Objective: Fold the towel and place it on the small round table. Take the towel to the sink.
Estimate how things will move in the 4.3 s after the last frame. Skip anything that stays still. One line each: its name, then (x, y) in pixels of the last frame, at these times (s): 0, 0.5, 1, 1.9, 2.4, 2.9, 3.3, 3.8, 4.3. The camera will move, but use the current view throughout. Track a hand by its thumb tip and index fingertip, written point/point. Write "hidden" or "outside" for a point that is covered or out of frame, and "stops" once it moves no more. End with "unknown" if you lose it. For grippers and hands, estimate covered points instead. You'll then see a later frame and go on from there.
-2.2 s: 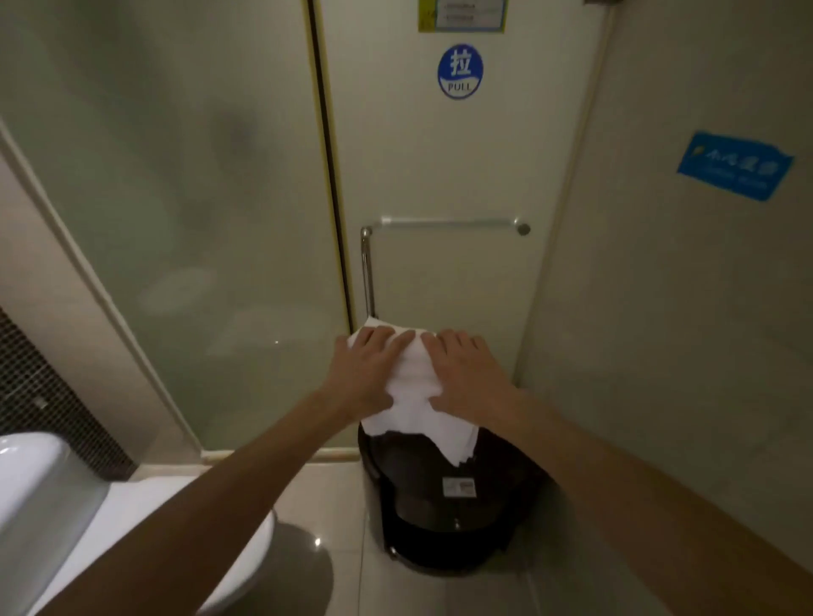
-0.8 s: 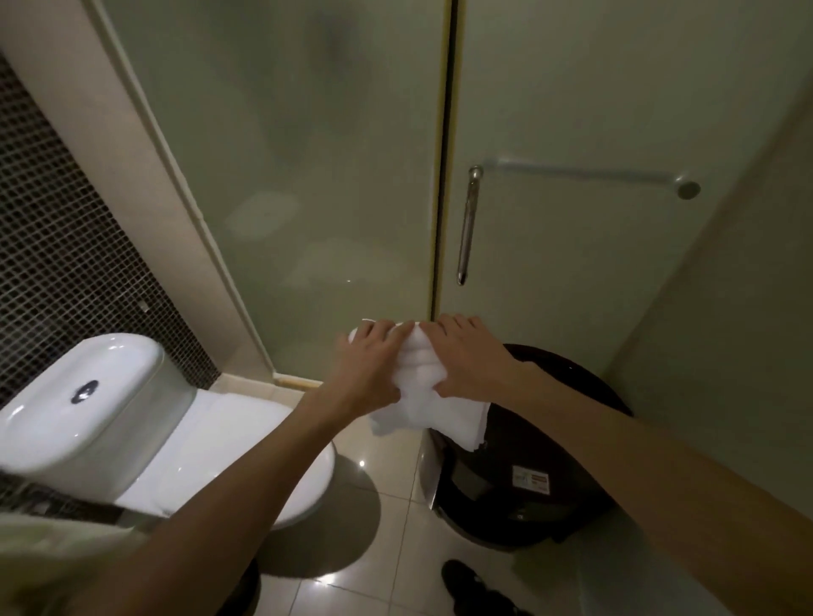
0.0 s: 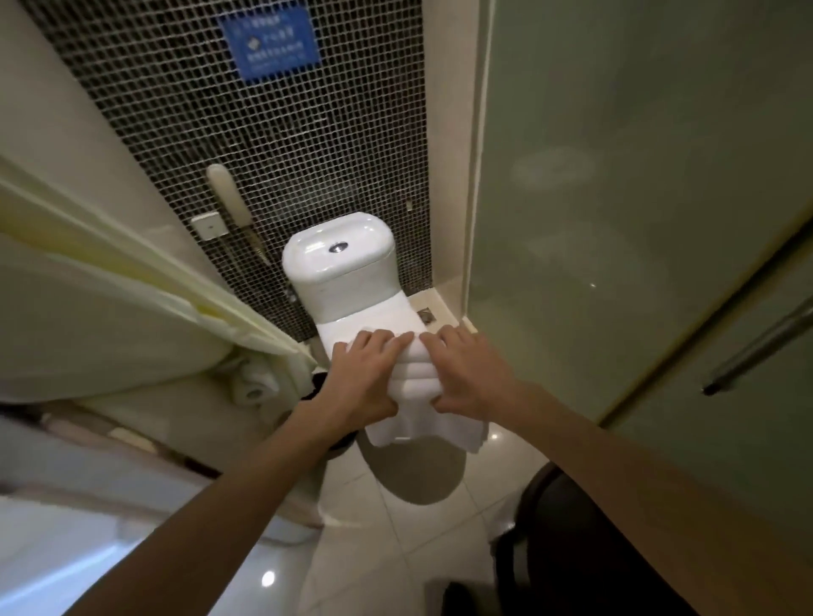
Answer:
white hand towel: (414, 356) (211, 465) outside outside outside outside outside outside hidden
white hand towel: (414, 375) (216, 485) outside outside outside outside outside outside hidden
white hand towel: (418, 400) (230, 502) outside outside outside outside outside outside hidden
left hand: (396, 401)/(407, 332) (220, 523)/(195, 451) outside outside outside outside outside outside unknown
right hand: (434, 397)/(423, 343) (251, 492)/(217, 443) outside outside outside outside outside outside unknown

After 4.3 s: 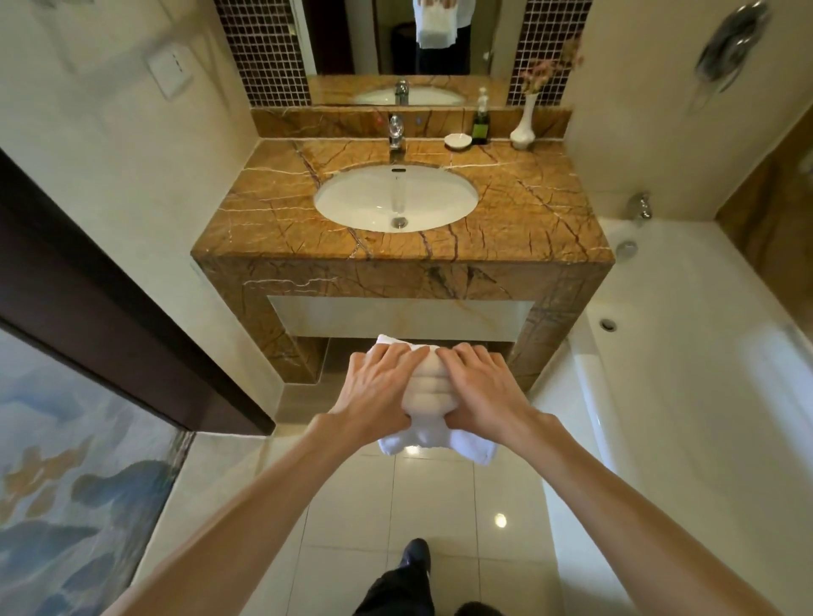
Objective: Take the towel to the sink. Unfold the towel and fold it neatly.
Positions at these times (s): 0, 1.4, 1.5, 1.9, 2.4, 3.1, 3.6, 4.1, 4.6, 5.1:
white hand towel: (429, 368) (500, 184) (503, 174) (512, 146) (544, 116) (525, 170) (530, 160) stops
white hand towel: (429, 387) (509, 170) (511, 160) (513, 131) (546, 104) (533, 176) (540, 162) stops
white hand towel: (431, 410) (504, 199) (505, 189) (510, 159) (542, 130) (528, 196) stops
left hand: (408, 413)/(424, 350) (483, 209)/(498, 161) (484, 199)/(500, 153) (492, 169)/(510, 125) (523, 143)/(536, 100) (507, 212)/(517, 183) (533, 164)/(530, 149) (532, 175)/(530, 162) (528, 179)/(526, 166) (529, 179)/(523, 164)
right hand: (442, 414)/(437, 357) (511, 207)/(508, 166) (512, 198)/(510, 156) (515, 170)/(517, 131) (552, 137)/(553, 102) (545, 206)/(537, 179) (531, 172)/(536, 154) (529, 184)/(534, 165) (537, 169)/(531, 165) (525, 152)/(521, 151)

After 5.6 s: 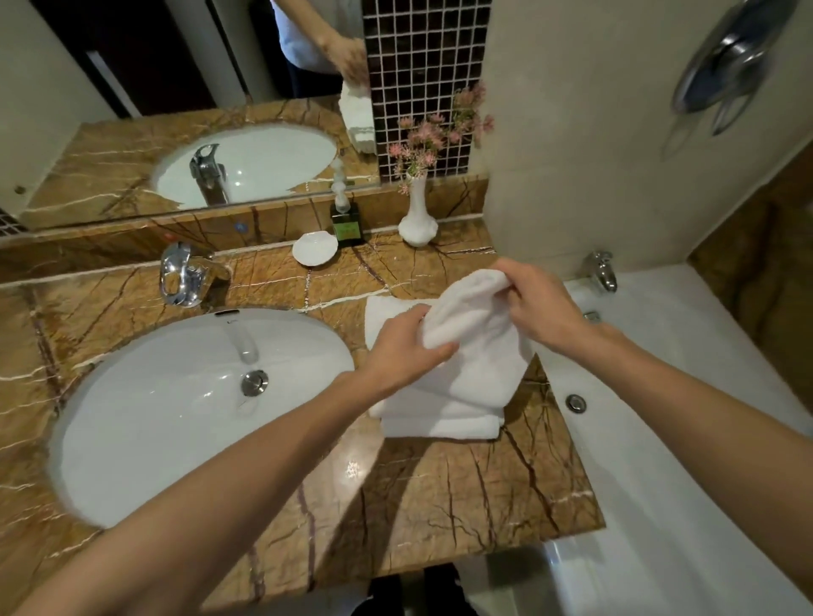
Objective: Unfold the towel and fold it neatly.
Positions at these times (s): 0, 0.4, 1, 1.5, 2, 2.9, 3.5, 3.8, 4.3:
white hand towel: (470, 345) (543, 315) (482, 324) (332, 352) (76, 472) outside outside outside outside
left hand: (456, 341)/(442, 313) (487, 325)/(486, 315) (507, 253)/(515, 240) (321, 235)/(316, 249) outside/(8, 350) outside outside outside outside
right hand: (508, 291)/(493, 287) (612, 271)/(596, 254) (512, 260)/(492, 233) (338, 248)/(340, 219) outside outside outside outside outside

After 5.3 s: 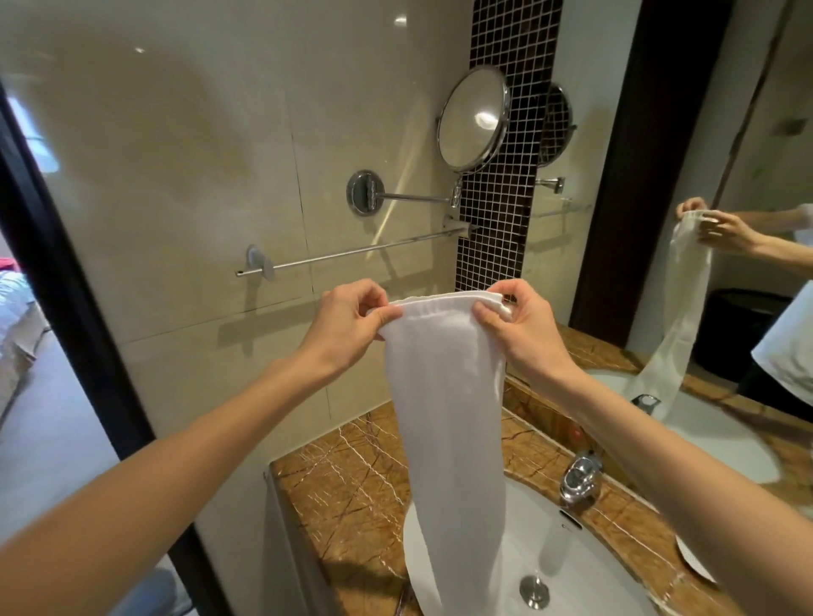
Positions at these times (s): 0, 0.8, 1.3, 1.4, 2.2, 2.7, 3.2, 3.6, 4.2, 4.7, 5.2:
white hand towel: (451, 445) (431, 409) (480, 406) (488, 409) hidden outside outside (385, 547) (377, 521) (387, 566) (391, 594)
left hand: (399, 309)/(389, 313) (389, 247)/(382, 240) (397, 238)/(396, 237) (395, 205)/(396, 214) unknown
right hand: (471, 302)/(482, 293) (483, 254)/(487, 258) (526, 172)/(541, 194) (552, 150)/(566, 171) unknown

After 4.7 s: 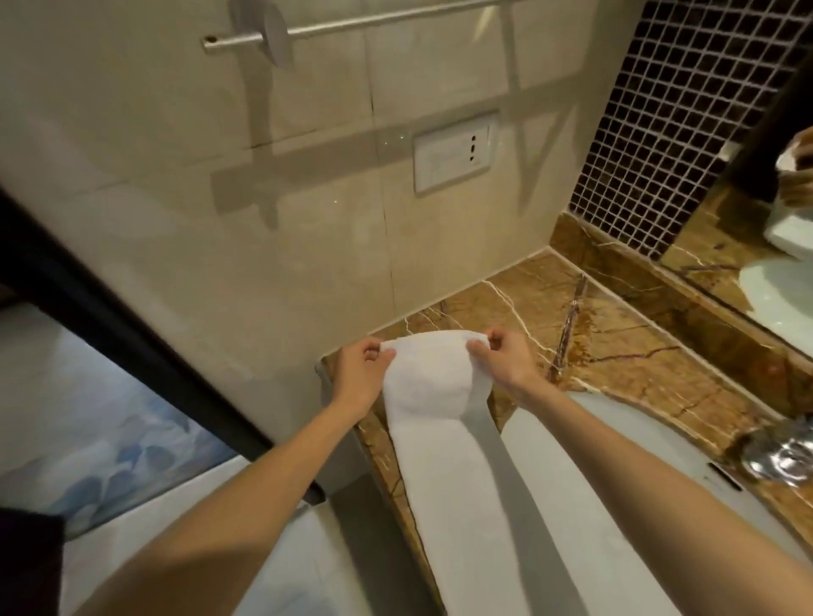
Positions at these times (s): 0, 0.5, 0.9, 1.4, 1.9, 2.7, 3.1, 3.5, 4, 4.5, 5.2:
white hand towel: (470, 502) (467, 513) (467, 521) (467, 521) (467, 521) (498, 575) (505, 596) (509, 601) outside outside outside
left hand: (390, 350)/(393, 357) (394, 357)/(390, 339) (432, 391)/(423, 361) (430, 394)/(420, 374) (435, 399)/(420, 368) (496, 530)/(474, 475) (497, 531)/(474, 475) (493, 526)/(475, 475) (494, 537)/(477, 482) outside/(555, 583) outside/(551, 597)
right hand: (471, 342)/(474, 350) (450, 349)/(464, 326) (428, 397)/(427, 364) (430, 397)/(429, 365) (449, 413)/(446, 401) (541, 532)/(544, 504) (548, 547)/(540, 564) (548, 594)/(545, 595) outside outside outside

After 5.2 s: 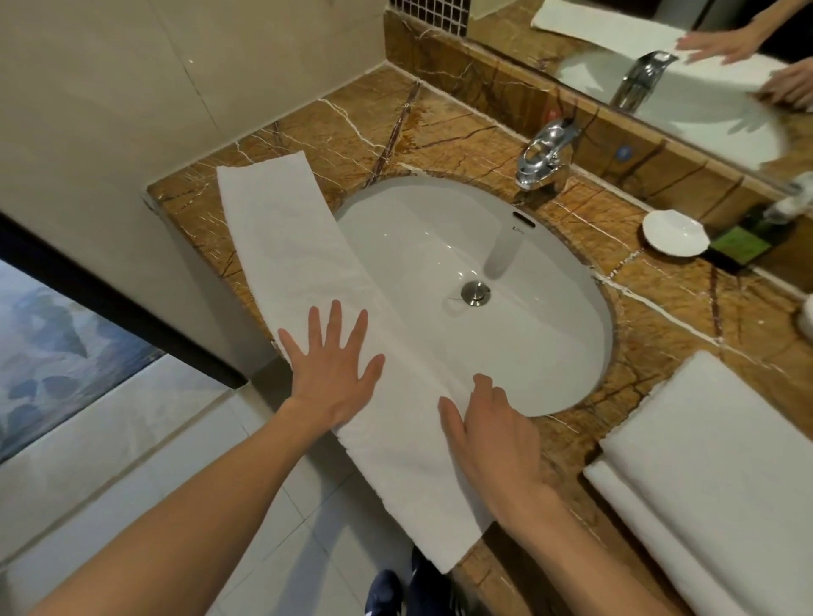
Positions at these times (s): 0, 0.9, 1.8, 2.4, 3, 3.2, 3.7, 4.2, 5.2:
white hand towel: (718, 476) (718, 476) (718, 476) (722, 473) (672, 508) (667, 510) (641, 507) (640, 521) (669, 561)
left hand: (380, 351)/(358, 306) (381, 352)/(361, 308) (689, 445)/(650, 361) (668, 379)/(679, 404) (565, 453)/(570, 476) (572, 470)/(572, 471) (533, 467)/(519, 456) (597, 515)/(566, 503) (703, 578)/(676, 564)
right hand: (446, 392)/(472, 378) (413, 442)/(437, 386) (754, 445)/(793, 410) outside outside outside outside outside (700, 473)/(724, 489)

